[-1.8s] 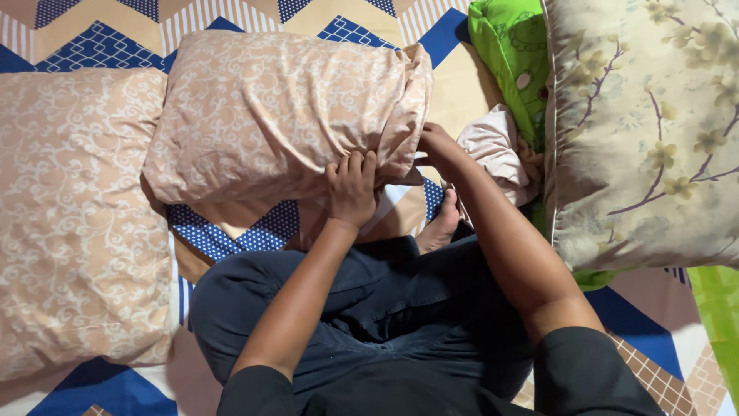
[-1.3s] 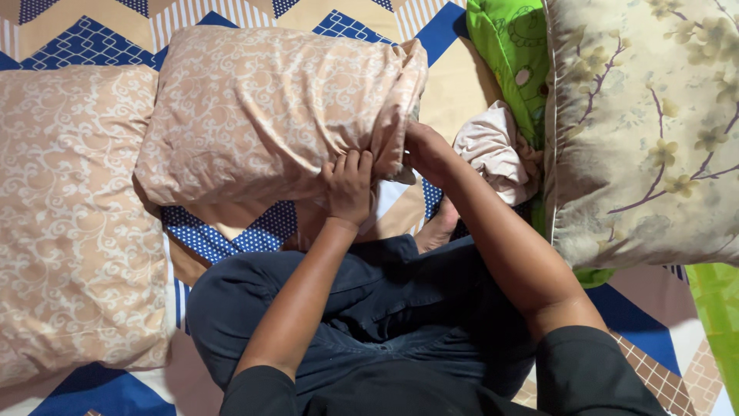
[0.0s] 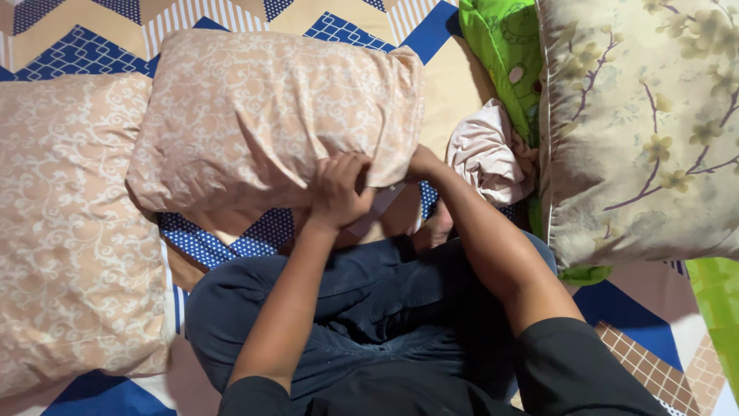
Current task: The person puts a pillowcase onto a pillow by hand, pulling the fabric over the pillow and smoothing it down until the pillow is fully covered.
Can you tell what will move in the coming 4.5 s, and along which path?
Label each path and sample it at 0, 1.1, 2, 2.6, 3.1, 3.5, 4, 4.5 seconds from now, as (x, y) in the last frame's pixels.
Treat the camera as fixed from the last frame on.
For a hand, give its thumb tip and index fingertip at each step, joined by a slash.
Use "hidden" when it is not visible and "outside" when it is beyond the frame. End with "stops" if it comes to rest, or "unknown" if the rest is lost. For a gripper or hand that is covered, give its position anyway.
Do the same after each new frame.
pillow in peach swirl-patterned pillowcase: (277, 118) (302, 125) (322, 173) (292, 104) (299, 106) (300, 115) (302, 113) (299, 124)
left hand: (361, 178)/(362, 158) (310, 172)/(318, 163) (296, 143)/(261, 99) (249, 52)/(226, 33) (281, 192)/(269, 177) (338, 166)/(321, 159) (339, 192)/(335, 188) (342, 207)/(334, 203)
right hand: (393, 161)/(394, 153) (377, 174)/(370, 165) (345, 115)/(350, 74) (330, 51)/(330, 25) (350, 163)/(332, 151) (359, 144)/(363, 130) (386, 136)/(382, 120) (374, 116)/(383, 104)

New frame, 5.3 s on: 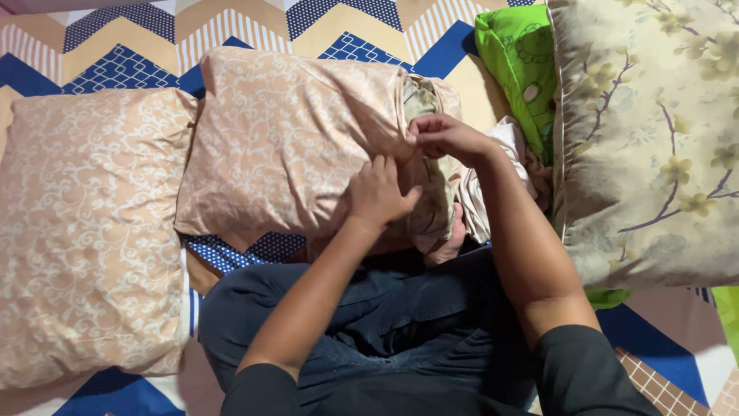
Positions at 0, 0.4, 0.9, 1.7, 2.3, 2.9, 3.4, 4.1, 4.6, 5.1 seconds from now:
pillow in peach swirl-patterned pillowcase: (321, 144) (323, 147) (312, 142) (330, 148) (323, 145) (326, 156) (322, 159) (324, 156) (324, 154) (334, 158)
left hand: (415, 187)/(393, 168) (409, 205)/(405, 196) (333, 174)/(325, 174) (358, 214)/(347, 188) (319, 205)/(322, 193) (379, 206)/(375, 196) (430, 160)/(424, 125) (431, 155)/(420, 120) (437, 148)/(440, 106) (438, 155)/(433, 125)
right hand: (412, 134)/(415, 139) (418, 113)/(428, 100) (394, 143)/(401, 125) (387, 199)/(366, 179) (408, 125)/(420, 107) (442, 119)/(452, 116) (441, 129)/(445, 128) (450, 119)/(458, 123) (450, 120)/(440, 101) (453, 115)/(461, 94)

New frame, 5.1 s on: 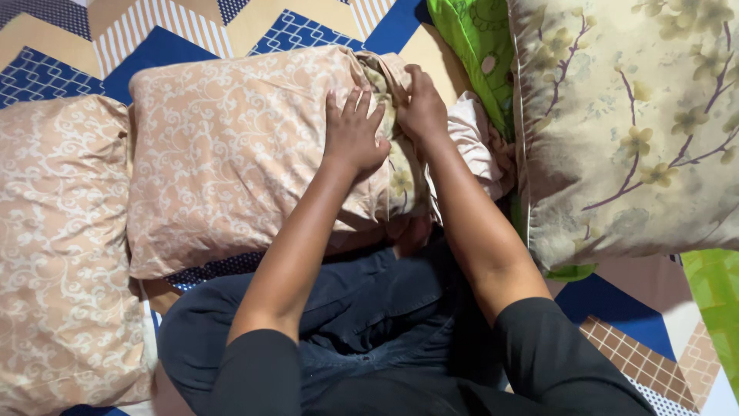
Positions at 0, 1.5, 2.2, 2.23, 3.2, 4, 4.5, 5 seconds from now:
left hand: (386, 143)/(378, 109) (383, 206)/(387, 192) (375, 112)/(367, 79) (374, 103)/(369, 72) (371, 160)/(365, 145) (371, 191)/(358, 188) (380, 226)/(372, 225) (337, 216)/(320, 211)
right hand: (397, 96)/(403, 73) (401, 85)/(411, 59) (392, 61)/(400, 64) (390, 61)/(398, 63) (390, 93)/(394, 65) (380, 79)/(385, 66) (341, 114)/(345, 80) (338, 112)/(349, 109)

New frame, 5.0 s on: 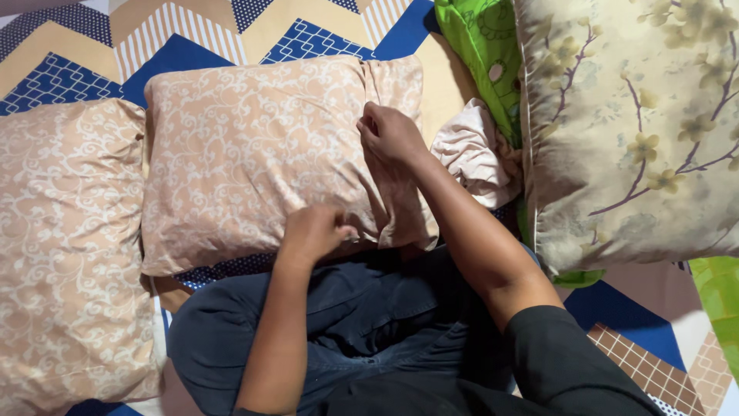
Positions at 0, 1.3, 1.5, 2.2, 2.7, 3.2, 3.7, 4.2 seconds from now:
pillow in peach swirl-patterned pillowcase: (286, 162) (303, 180) (303, 179) (295, 180) (290, 182) (288, 185) (281, 172) (250, 117)
left hand: (354, 224)/(338, 219) (326, 258)/(318, 253) (343, 183)/(330, 182) (371, 99)/(373, 90) (348, 93)/(354, 90) (245, 104)/(236, 90) (212, 86)/(206, 84) (252, 189)/(245, 177)
right hand: (358, 124)/(368, 122) (383, 100)/(392, 86) (389, 80)/(397, 68) (388, 74)/(395, 74) (367, 85)/(365, 77) (353, 104)/(359, 61) (342, 102)/(350, 76) (376, 137)/(361, 124)

